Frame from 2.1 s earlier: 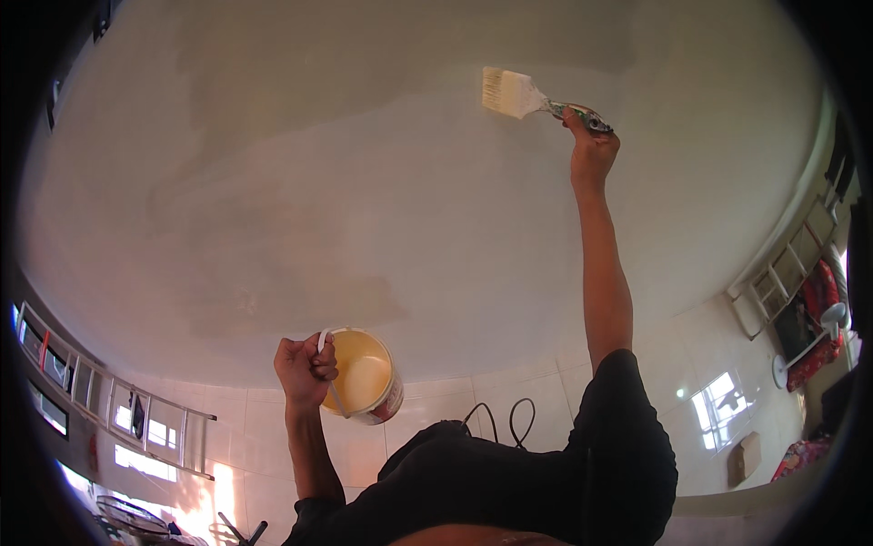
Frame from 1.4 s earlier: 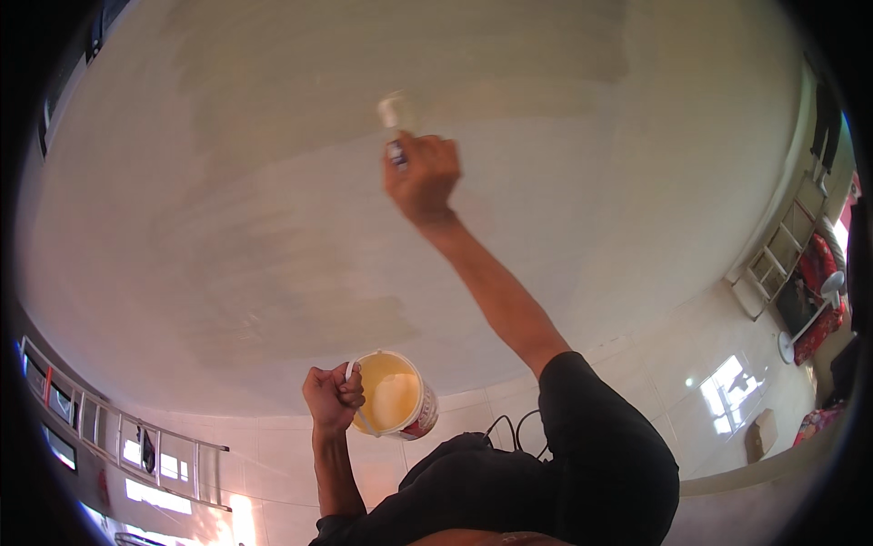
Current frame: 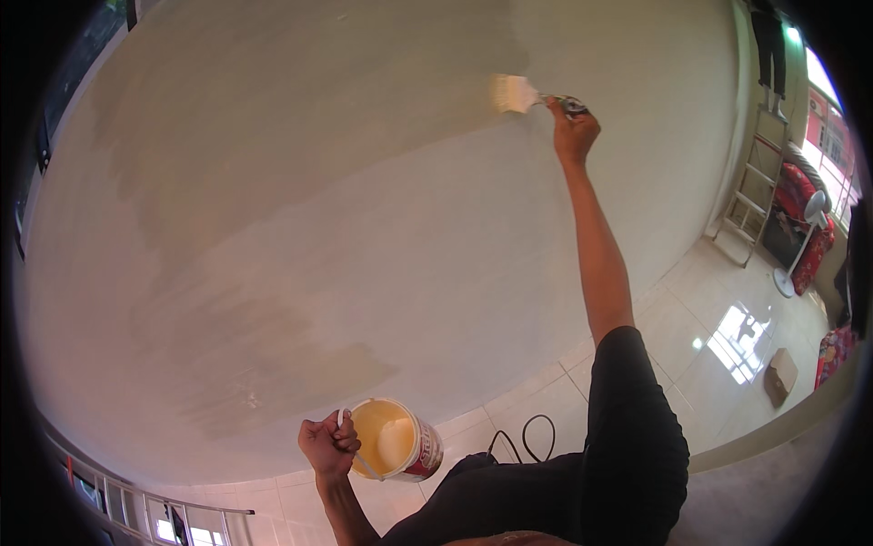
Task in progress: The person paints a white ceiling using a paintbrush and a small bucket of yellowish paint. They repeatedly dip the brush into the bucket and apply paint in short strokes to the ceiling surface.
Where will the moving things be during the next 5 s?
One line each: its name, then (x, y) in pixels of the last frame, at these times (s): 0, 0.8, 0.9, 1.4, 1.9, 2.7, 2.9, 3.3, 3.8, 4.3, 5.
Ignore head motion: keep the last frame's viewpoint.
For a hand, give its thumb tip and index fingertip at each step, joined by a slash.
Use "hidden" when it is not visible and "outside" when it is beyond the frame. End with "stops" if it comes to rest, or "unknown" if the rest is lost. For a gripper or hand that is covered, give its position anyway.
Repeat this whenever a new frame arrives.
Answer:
wide paintbrush: (529, 96) (545, 92) (583, 91) (349, 164) (315, 316) (383, 426) (394, 427) (397, 412) (392, 428) (385, 413) (401, 440)
small white paint bucket: (393, 441) (388, 442) (389, 444) (383, 441) (371, 444) (369, 456) (376, 456) (388, 451) (377, 444) (384, 443) (385, 446)
left hand: (319, 419)/(345, 416) (313, 425)/(340, 420) (314, 425)/(341, 422) (326, 426)/(347, 425) (327, 429)/(337, 435) (329, 425)/(353, 417) (337, 423)/(362, 415) (349, 420)/(372, 415) (333, 419)/(360, 413) (338, 422)/(360, 418) (347, 419)/(370, 416)
right hand: (549, 99)/(557, 104) (559, 94)/(567, 100) (587, 92)/(595, 98) (348, 186)/(355, 175) (336, 312)/(336, 302) (387, 431)/(387, 421) (399, 431)/(399, 423) (403, 418)/(398, 409) (400, 426)/(397, 411) (400, 418)/(392, 407) (405, 430)/(409, 428)

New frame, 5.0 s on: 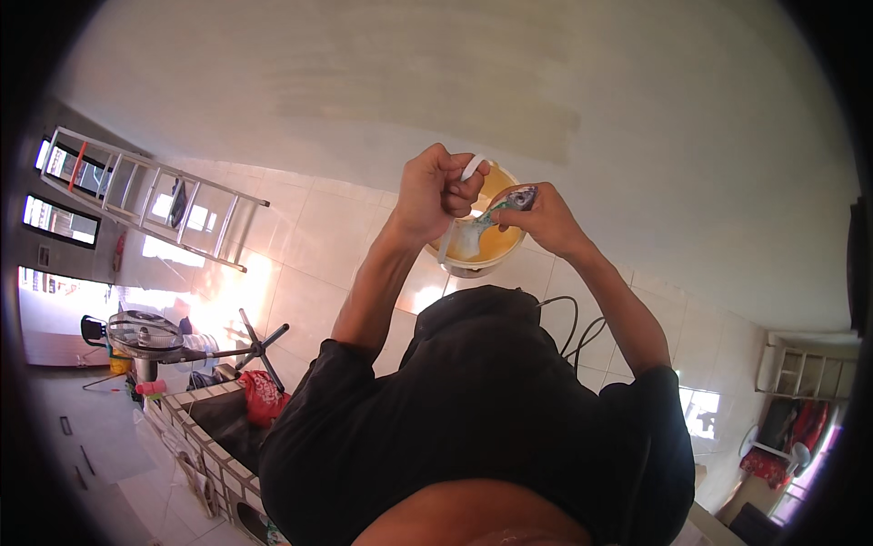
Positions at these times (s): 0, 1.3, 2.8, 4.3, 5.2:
wide paintbrush: (482, 222) (498, 187) (670, 31) (816, 151) (822, 165)
left hand: (451, 158)/(481, 173) (446, 162)/(477, 178) (422, 143)/(460, 156) (412, 155)/(445, 169) (417, 154)/(449, 169)
right hand: (497, 216)/(499, 216) (505, 202)/(509, 190) (700, 68)/(698, 58) (817, 161)/(816, 162) (822, 165)/(822, 168)

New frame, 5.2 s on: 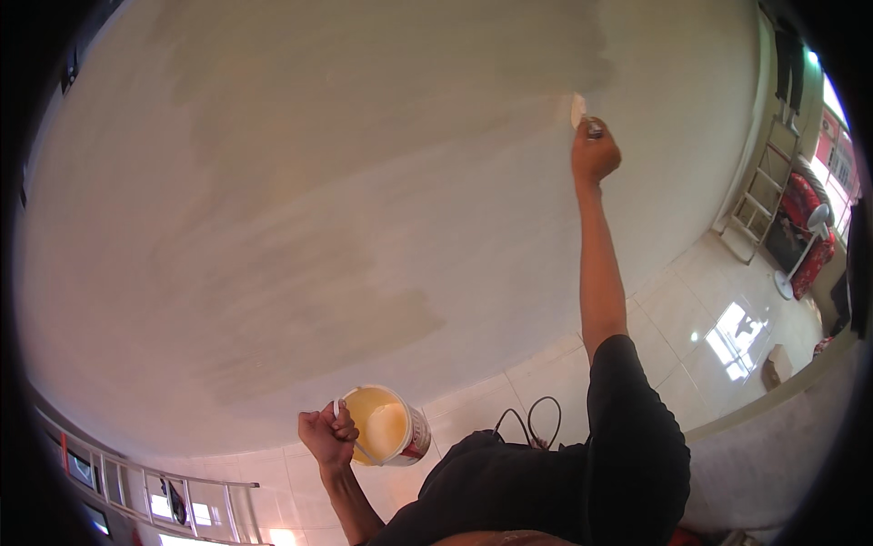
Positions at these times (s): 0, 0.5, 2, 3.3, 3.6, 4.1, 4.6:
wide paintbrush: (581, 117) (496, 122) (495, 112) (614, 115) (419, 165) (380, 362) (383, 407)
small white paint bucket: (383, 426) (385, 424) (388, 424) (387, 424) (386, 427) (370, 428) (363, 439)
right hand: (580, 120)/(584, 119) (516, 132)/(516, 130) (493, 126)/(501, 119) (611, 115)/(615, 117) (430, 187)/(436, 172) (396, 351)/(397, 342) (386, 407)/(390, 400)

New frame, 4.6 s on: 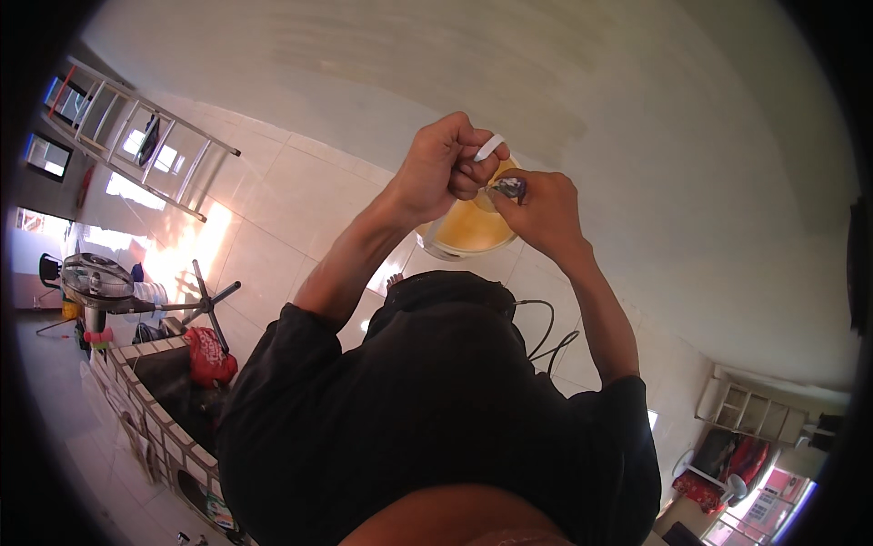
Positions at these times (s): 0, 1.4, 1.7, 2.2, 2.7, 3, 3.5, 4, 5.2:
wide paintbrush: (492, 191) (499, 194) (522, 179) (489, 207) (502, 201) (492, 190) (641, 205) (765, 137) (799, 218)
small white paint bucket: (468, 213) (491, 202) (495, 205) (493, 199) (491, 203) (491, 205) (507, 210) (485, 202) (487, 204)
left hand: (468, 133)/(477, 162) (476, 124)/(509, 153) (474, 125)/(505, 154) (476, 116)/(505, 149) (474, 120)/(505, 152) (476, 124)/(505, 152) (465, 118)/(502, 148) (449, 126)/(478, 145) (443, 123)/(471, 142)
right hand: (498, 195)/(506, 191) (513, 204)/(516, 192) (526, 199)/(532, 185) (508, 210)/(508, 197) (517, 215)/(525, 203) (504, 196)/(508, 187) (659, 237)/(662, 225) (771, 168)/(771, 166) (791, 223)/(794, 229)

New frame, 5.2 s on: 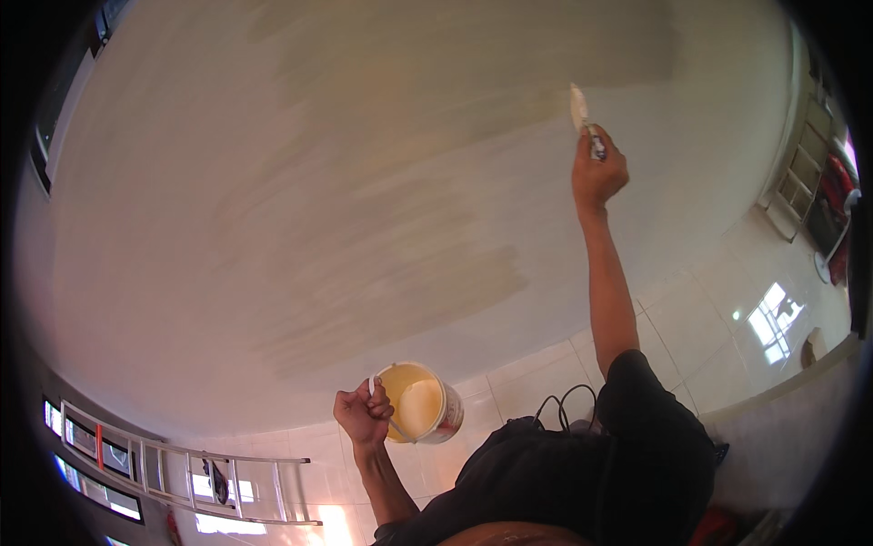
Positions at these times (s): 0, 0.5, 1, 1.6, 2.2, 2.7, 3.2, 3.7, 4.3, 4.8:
wide paintbrush: (582, 117) (501, 135) (524, 123) (350, 185) (626, 127) (434, 367) (442, 376) (432, 374) (429, 378) (434, 382)
right hand: (584, 132)/(592, 127) (522, 144)/(525, 139) (512, 144)/(520, 131) (365, 190)/(371, 183) (645, 138)/(647, 139) (446, 353)/(446, 349) (442, 383)/(451, 377) (445, 382)/(436, 375) (439, 377)/(439, 366) (449, 377)/(448, 365)

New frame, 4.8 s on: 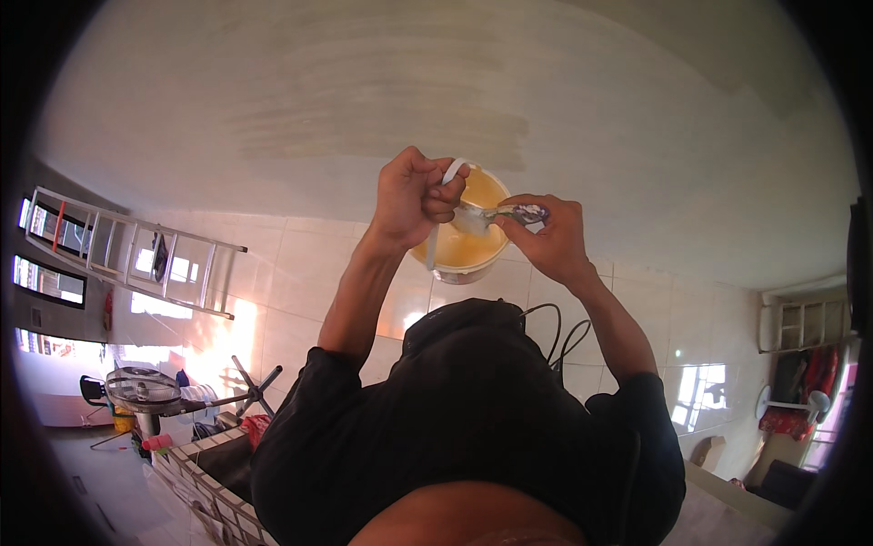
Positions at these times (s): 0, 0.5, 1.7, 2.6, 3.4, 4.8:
wide paintbrush: (483, 218) (494, 192) (685, 81) (661, 56) (741, 129) (489, 198)
left hand: (426, 160)/(463, 174) (424, 157)/(463, 173) (395, 180)/(427, 187) (381, 182)/(414, 187) (366, 187)/(400, 189) (398, 170)/(436, 173)
right hand: (504, 222)/(509, 208) (507, 209)/(514, 194) (679, 96)/(689, 95) (649, 71)/(664, 68) (748, 148)/(747, 149) (505, 191)/(510, 188)

